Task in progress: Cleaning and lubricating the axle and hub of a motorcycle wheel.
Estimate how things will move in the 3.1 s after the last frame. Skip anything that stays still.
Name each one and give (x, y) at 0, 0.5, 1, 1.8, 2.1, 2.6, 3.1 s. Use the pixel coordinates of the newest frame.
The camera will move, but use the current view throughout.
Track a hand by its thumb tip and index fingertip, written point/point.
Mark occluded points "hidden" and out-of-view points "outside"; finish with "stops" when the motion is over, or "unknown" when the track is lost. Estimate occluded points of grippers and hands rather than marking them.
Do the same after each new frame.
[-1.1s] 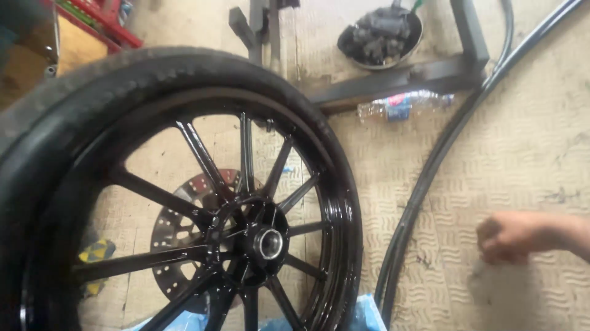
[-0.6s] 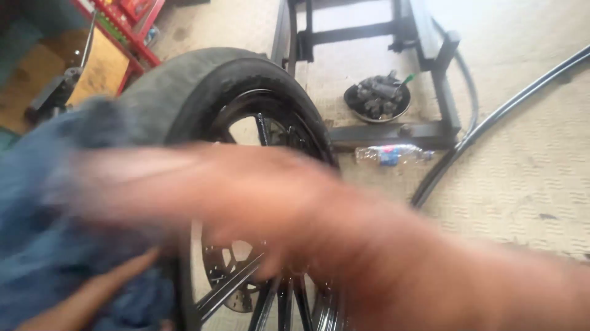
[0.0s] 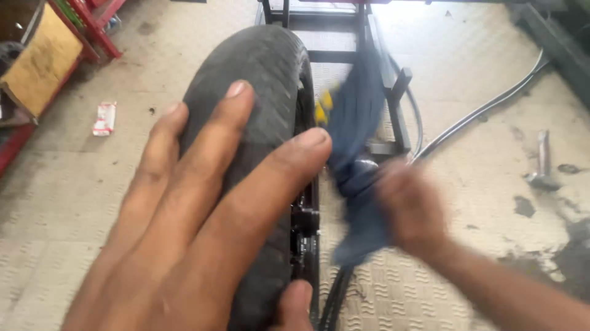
black motorcycle wheel with tire: (254, 175) (261, 163) (285, 176) (289, 185) (274, 187) (281, 182) (270, 194)
blue rag with yellow markings: (360, 161) (349, 214) (341, 255) (361, 206) (322, 221) (339, 271) (324, 244)
left hand: (296, 257)/(308, 142) (358, 288)/(384, 225) (345, 293)/(364, 225) (336, 284)/(343, 228) (335, 292)/(338, 236) (328, 313)/(330, 264) (311, 297)/(317, 246)
right hand: (382, 185)/(383, 179) (311, 227)/(305, 210) (351, 215)/(337, 215) (366, 232)/(362, 220) (329, 233)/(330, 218) (338, 241)/(336, 253) (330, 251)/(320, 240)

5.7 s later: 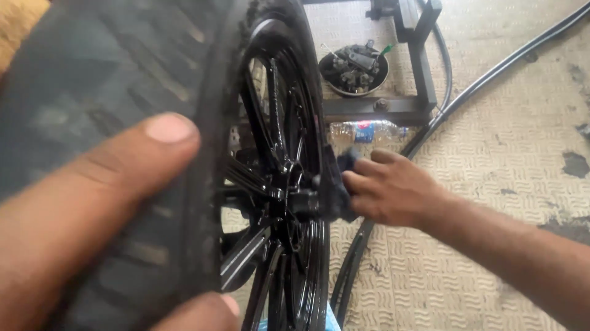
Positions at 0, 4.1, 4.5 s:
blue rag with yellow markings: (338, 186) (341, 202) (307, 202)
right hand: (340, 221)/(350, 218) (362, 167)/(346, 172) (307, 226)/(312, 209)

